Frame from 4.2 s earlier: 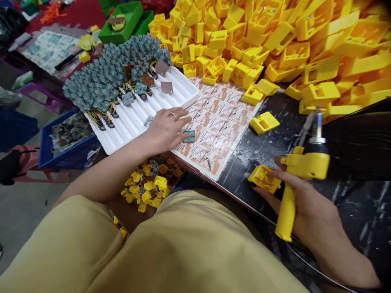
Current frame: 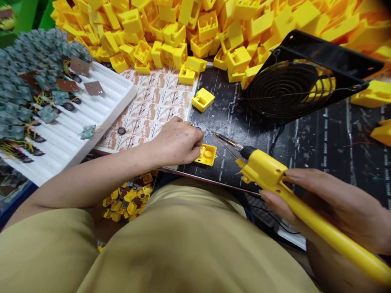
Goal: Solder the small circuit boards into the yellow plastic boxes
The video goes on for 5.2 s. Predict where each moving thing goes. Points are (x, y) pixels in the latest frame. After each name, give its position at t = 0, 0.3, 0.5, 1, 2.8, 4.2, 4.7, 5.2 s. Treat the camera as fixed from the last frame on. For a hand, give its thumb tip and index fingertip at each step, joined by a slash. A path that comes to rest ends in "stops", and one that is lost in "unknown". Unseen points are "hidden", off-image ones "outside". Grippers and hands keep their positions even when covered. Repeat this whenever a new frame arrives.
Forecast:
yellow soldering gun: (268, 173) (282, 160) (256, 148) (237, 142) (251, 176) hidden hidden (289, 136)
yellow plastic box: (203, 99) (203, 99) (203, 99) (203, 99) (203, 99) (203, 99) (203, 99) (212, 144)
small green circuit board with wires: hidden hidden (183, 155) (184, 156) (189, 162) (186, 160) hidden hidden
left hand: (196, 147)/(192, 149) (197, 146)/(196, 145) (183, 135)/(184, 136) (185, 140)/(186, 141) (192, 147)/(192, 148) (189, 132)/(194, 136) (168, 161)/(174, 156) (218, 129)/(218, 127)
right hand: (266, 193)/(286, 169) (254, 188)/(272, 155) (225, 172)/(230, 160) (209, 169)/(210, 155) (255, 188)/(264, 189) unknown

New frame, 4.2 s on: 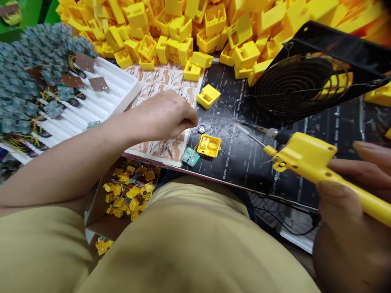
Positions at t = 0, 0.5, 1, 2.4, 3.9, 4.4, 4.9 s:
yellow soldering gun: hidden hidden (300, 133) (260, 129) (302, 130) (277, 128) (257, 125)
yellow plastic box: (208, 96) (208, 96) (216, 141) (233, 145) (252, 144) (239, 144) (230, 145)
yellow plastic box: (202, 60) (202, 60) (202, 60) (202, 138) (205, 126) (196, 112) (207, 135)
left hand: (194, 129)/(198, 133) (172, 158)/(178, 153) (223, 126)/(223, 125) (191, 133)/(211, 134) (195, 132)/(205, 122) (194, 124)/(197, 116) (203, 147)/(209, 136)

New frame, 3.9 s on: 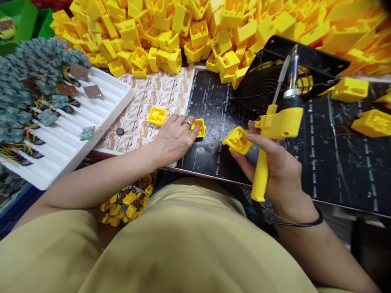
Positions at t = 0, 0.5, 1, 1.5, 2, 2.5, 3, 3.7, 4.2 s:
yellow soldering gun: (279, 125) (258, 125) (242, 124) (230, 121) (214, 129) (223, 128) (192, 124) (213, 123) hidden
yellow plastic box: (238, 141) (228, 142) (221, 143) (217, 142) (211, 149) (216, 152) stops
yellow plastic box: (197, 128) (188, 115) (199, 135) (197, 145) (197, 145) (197, 145) (199, 146) (200, 149) (204, 149)
yellow plastic box: (157, 116) (157, 116) (157, 116) (163, 127) (183, 146) (180, 145) (184, 144) stops
left hand: (189, 134)/(198, 124) (187, 126)/(190, 119) (196, 147)/(201, 137) (166, 135)/(167, 118) (190, 154)/(188, 128) (104, 133)/(110, 135) (105, 108)/(114, 105) (161, 137)/(166, 137) (171, 142)/(173, 144)
right hand: (235, 155)/(247, 136) (227, 155)/(233, 137) (223, 154)/(221, 137) (213, 153)/(212, 133) (205, 159)/(202, 141) (208, 159)/(206, 136) (183, 152)/(177, 137) (200, 154)/(193, 142) unknown

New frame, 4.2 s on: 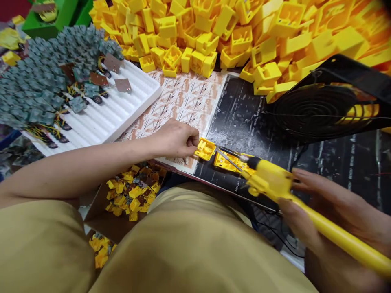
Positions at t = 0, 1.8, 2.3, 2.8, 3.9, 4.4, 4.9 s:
yellow soldering gun: hidden hidden hidden (252, 169) (272, 170) (292, 150) (251, 145)
yellow plastic box: (205, 149) (205, 149) (205, 149) (205, 149) (205, 149) (205, 150) (129, 199)
small brown-backed circuit board: (123, 85) (123, 85) (123, 85) (123, 85) (123, 85) (123, 85) (142, 105)
left hand: (191, 147)/(193, 148) (192, 136)/(193, 138) (194, 136)/(194, 134) (194, 140)/(197, 142) (194, 142)/(195, 144) (201, 157)/(223, 129) (134, 107)/(142, 88)

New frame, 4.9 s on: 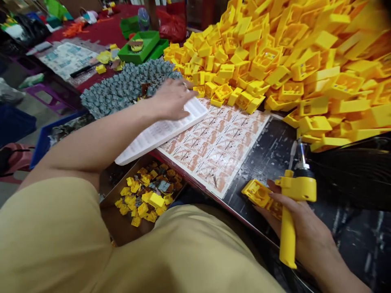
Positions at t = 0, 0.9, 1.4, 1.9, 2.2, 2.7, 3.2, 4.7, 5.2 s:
yellow soldering gun: (297, 189) (327, 200) (352, 222) (360, 261) (317, 234) (332, 237) (349, 241) (310, 238) (319, 219)
small brown-backed circuit board: (198, 125) (225, 170) hidden hidden hidden hidden (234, 184) hidden hidden
left hand: (187, 123)/(197, 109) (230, 153)/(239, 152) (242, 168)/(236, 170) (250, 176)/(245, 177) (250, 177)/(245, 177) (251, 177)/(243, 177) (251, 175)/(250, 167) (245, 183)/(237, 183) (246, 186)/(239, 184)
right hand: (261, 207)/(267, 194) (272, 213)/(290, 204) (298, 225)/(309, 225) (359, 280)/outside (312, 249)/(342, 263) unknown

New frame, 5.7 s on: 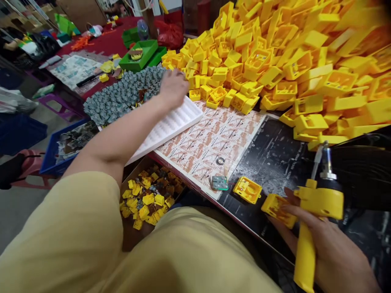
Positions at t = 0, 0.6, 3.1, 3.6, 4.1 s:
yellow soldering gun: (319, 202) (295, 185) (333, 255) (349, 258) (365, 261)
yellow plastic box: (279, 210) (258, 191) (263, 194) stops
small brown-backed circuit board: (185, 91) (205, 90) hidden hidden hidden
left hand: (185, 99)/(187, 102) (205, 83)/(194, 87) (252, 186)/(244, 184) (251, 187)/(245, 185) (249, 179)/(248, 183)
right hand: (276, 217)/(278, 200) (258, 201)/(268, 187) (336, 281)/(350, 292) unknown

